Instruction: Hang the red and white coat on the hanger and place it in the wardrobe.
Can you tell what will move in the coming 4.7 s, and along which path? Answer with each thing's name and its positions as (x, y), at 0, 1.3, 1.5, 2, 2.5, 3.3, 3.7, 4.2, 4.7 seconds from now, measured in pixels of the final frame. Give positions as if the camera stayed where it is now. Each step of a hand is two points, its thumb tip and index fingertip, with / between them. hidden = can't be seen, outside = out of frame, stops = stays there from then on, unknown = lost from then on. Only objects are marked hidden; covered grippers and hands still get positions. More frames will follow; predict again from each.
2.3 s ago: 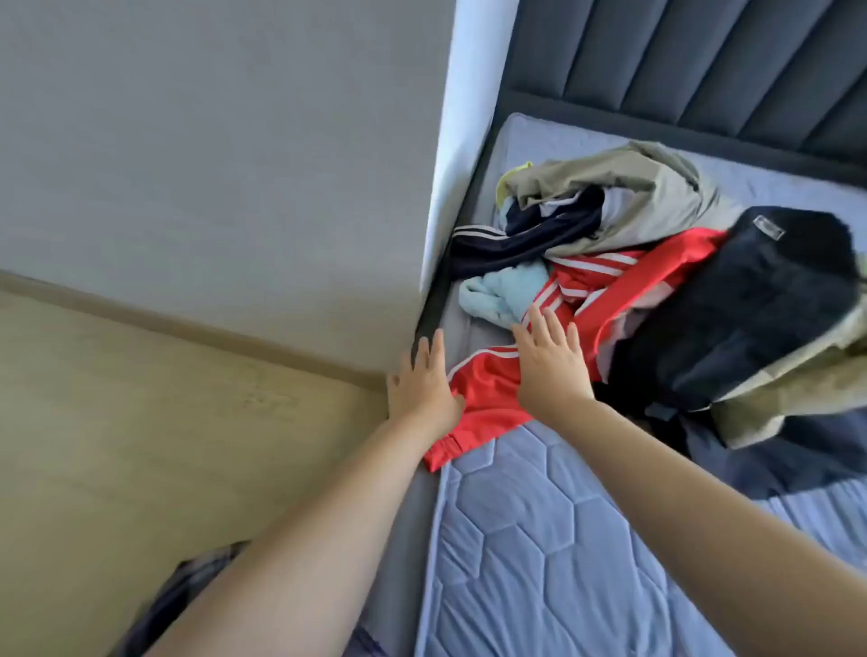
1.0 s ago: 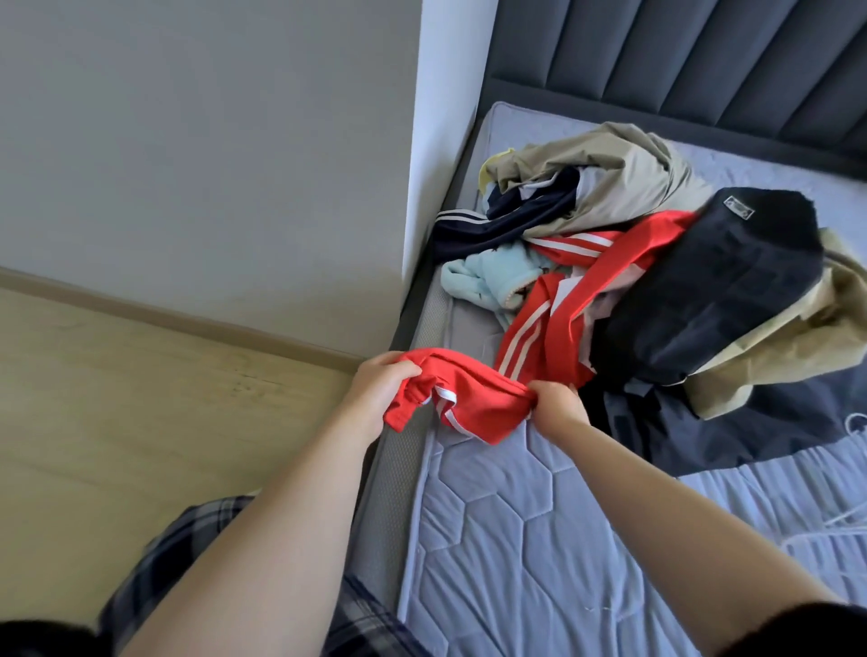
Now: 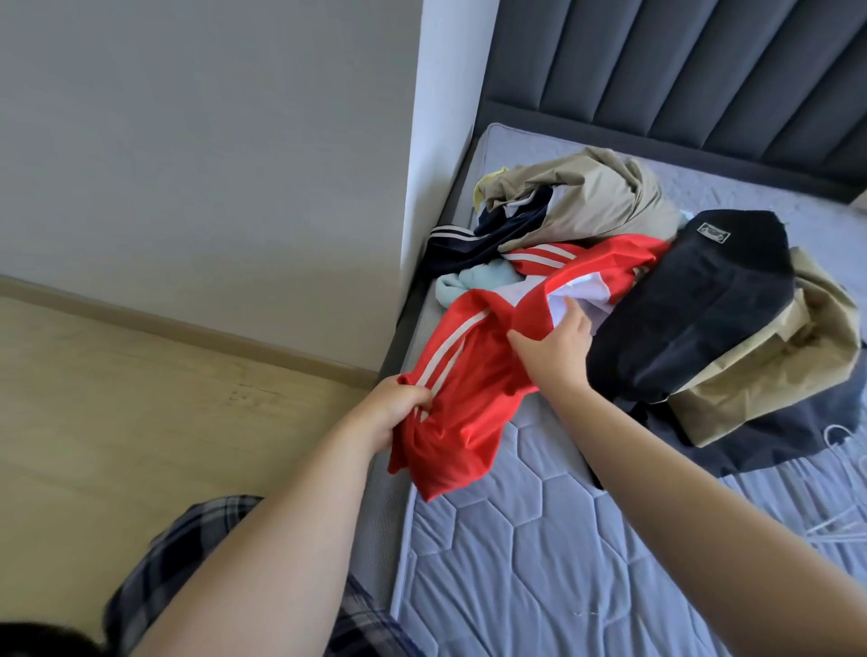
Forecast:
red and white jacket: (508, 332) (513, 333) (480, 337) (368, 188) outside outside outside outside outside
left hand: (422, 410)/(441, 396) (411, 373)/(412, 375) (366, 296)/(373, 303) outside unknown
right hand: (516, 335)/(561, 304) (429, 329)/(437, 338) (398, 257)/(408, 271) outside unknown

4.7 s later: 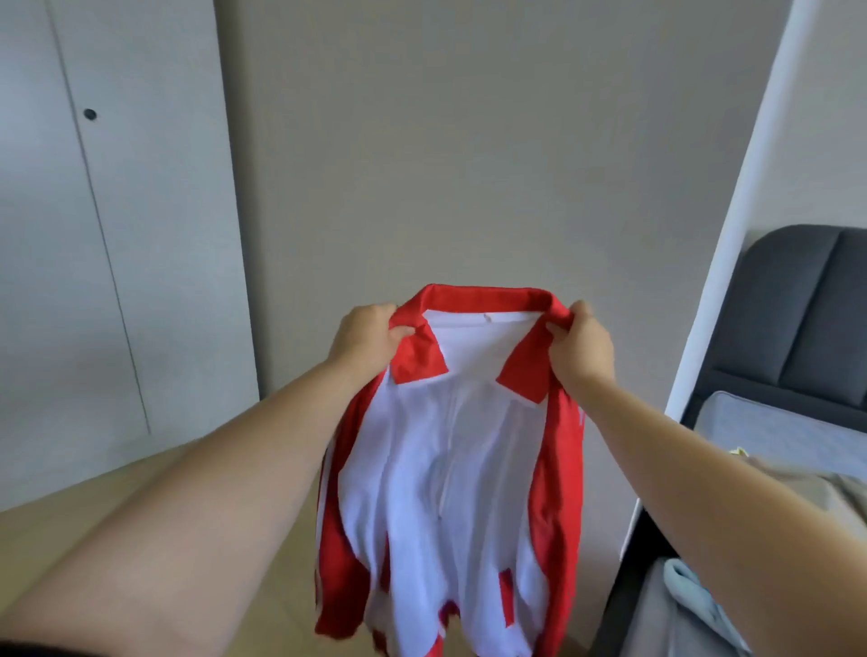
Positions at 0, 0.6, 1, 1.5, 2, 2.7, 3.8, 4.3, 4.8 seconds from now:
red and white jacket: (454, 467) (478, 489) (554, 432) (830, 493) outside outside outside stops
left hand: (409, 332)/(396, 334) (437, 325)/(414, 334) (533, 229)/(501, 238) outside/(788, 119) (769, 576)/(742, 562) outside/(743, 595) outside outside outside
right hand: (552, 329)/(561, 331) (575, 321)/(600, 325) (763, 222)/(811, 236) outside outside outside/(864, 615) outside outside outside

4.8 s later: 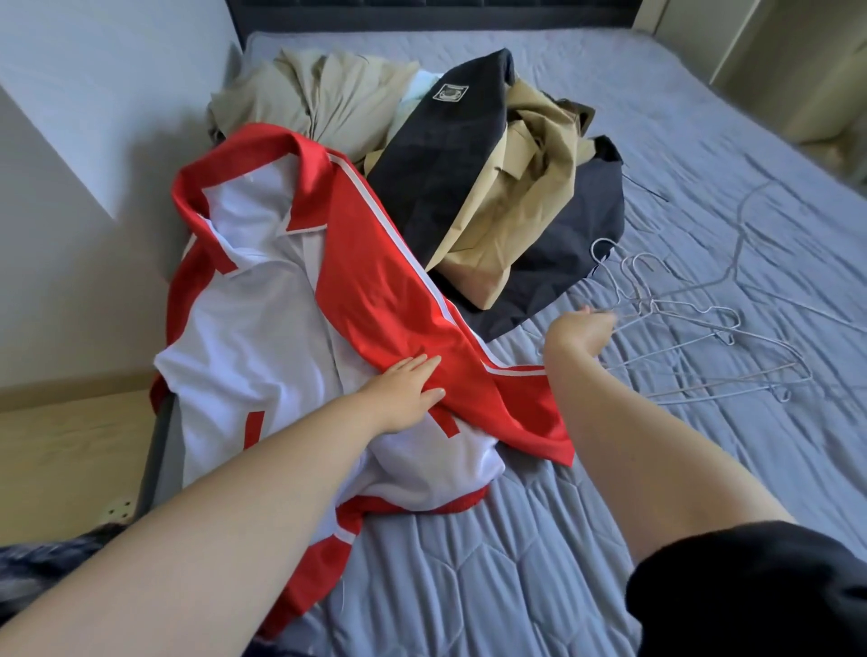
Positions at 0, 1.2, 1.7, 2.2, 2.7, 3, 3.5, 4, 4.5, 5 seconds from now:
red and white jacket: (332, 345) (332, 345) (332, 345) (335, 354) (349, 354) (355, 351) (349, 347) (333, 358) (319, 371) (325, 381)
white wire hanger: (738, 291) (194, 74) (247, 187) (284, 209) (349, 219) (344, 222) (357, 189) (267, 215) (154, 221) (67, 224)
left hand: (440, 386)/(436, 349) (93, 256)/(20, 197) (103, 197)/(9, 96) (196, 251)/(209, 273) (222, 231)/(246, 253) (212, 246)/(224, 257) (174, 266)/(170, 268) (196, 259)/(174, 268) (114, 249)/(111, 254) (22, 270)/(40, 281)
right hand: (576, 319)/(586, 316) (329, 162)/(314, 173) (380, 158)/(383, 209) (300, 184)/(306, 190) (371, 181)/(371, 180) (341, 202)/(358, 207) (359, 148)/(373, 176) (256, 173)/(281, 202) (141, 190)/(166, 204) (267, 252)/(254, 241)

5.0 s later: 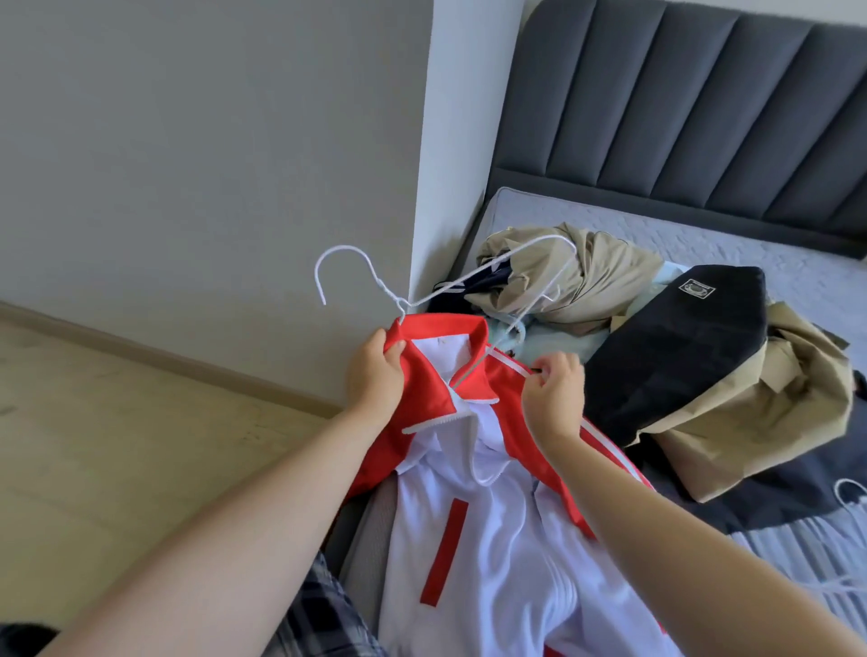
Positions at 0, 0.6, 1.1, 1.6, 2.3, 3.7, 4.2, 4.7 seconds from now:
red and white jacket: (494, 494) (475, 494) (487, 497) (491, 517) (495, 503) (331, 205) outside outside
white wire hanger: (431, 318) (410, 348) (396, 368) (395, 376) (399, 387) outside outside outside
left hand: (395, 339)/(393, 347) (377, 371)/(377, 382) (363, 384)/(363, 394) (355, 392)/(356, 391) (356, 398)/(361, 398) outside outside outside
right hand: (543, 382)/(534, 369) (444, 366)/(456, 385) (518, 347)/(513, 345) (542, 366)/(536, 365) (555, 347)/(554, 351) outside outside outside

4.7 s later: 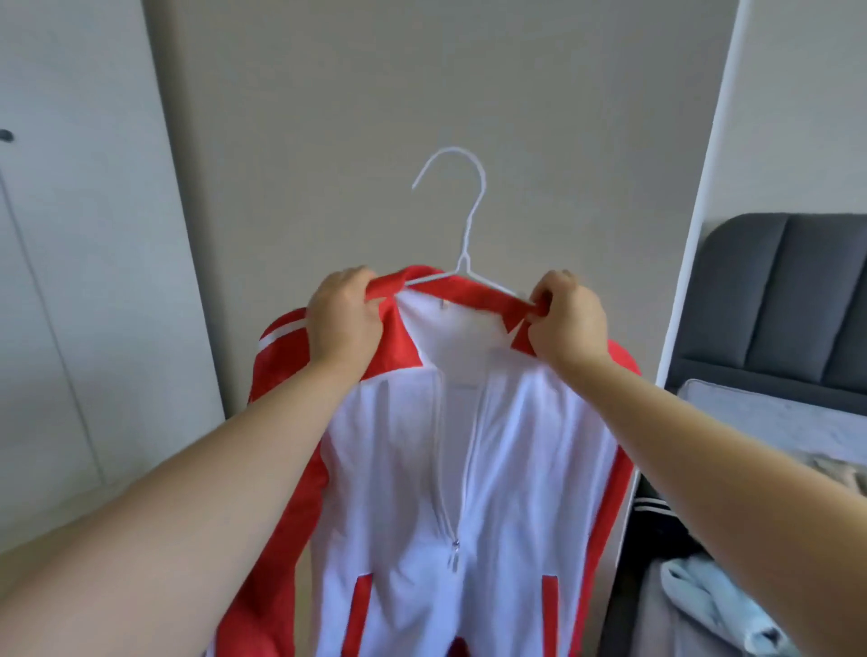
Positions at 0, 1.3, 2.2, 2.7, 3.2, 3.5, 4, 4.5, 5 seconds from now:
red and white jacket: (454, 474) (467, 517) (476, 540) (473, 497) (510, 535) (486, 534) (472, 552) (526, 531) (516, 513)
white wire hanger: (463, 275) (485, 315) (491, 348) (482, 325) (504, 352) (502, 345) (484, 361) (528, 316) (510, 286)
left hand: (368, 304)/(369, 293) (392, 354)/(380, 359) (405, 382)/(373, 370) (461, 403)/(453, 414) (422, 410)/(409, 423) (430, 371)/(419, 373) (419, 379)/(413, 375) (450, 346)/(444, 353) (433, 332)/(437, 335)
right hand: (539, 315)/(533, 307) (561, 339)/(564, 334) (545, 385)/(557, 399) (535, 369)/(539, 385) (562, 386)/(563, 397) (562, 375)/(560, 377) (552, 384)/(564, 404) (586, 331)/(602, 352) (577, 358)/(564, 365)

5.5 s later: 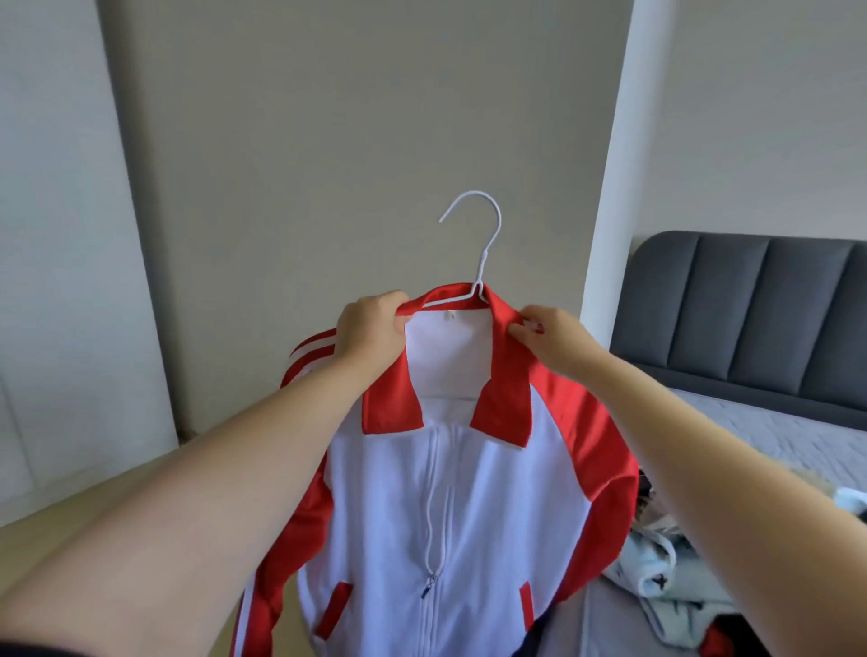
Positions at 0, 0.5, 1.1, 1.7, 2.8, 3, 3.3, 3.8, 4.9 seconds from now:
red and white jacket: (447, 481) (473, 465) (590, 438) (768, 602) outside outside outside outside outside
white wire hanger: (478, 294) (495, 276) (655, 150) (758, 298) (642, 499) stops
left hand: (400, 312)/(401, 313) (447, 296)/(435, 299) (544, 185)/(528, 189) (659, 324)/(646, 322) outside outside outside outside outside
right hand: (512, 329)/(514, 338) (530, 305)/(540, 320) (734, 179)/(724, 199) (858, 314)/(849, 324) (709, 642)/(694, 609) outside outside outside (704, 618)/(699, 619)

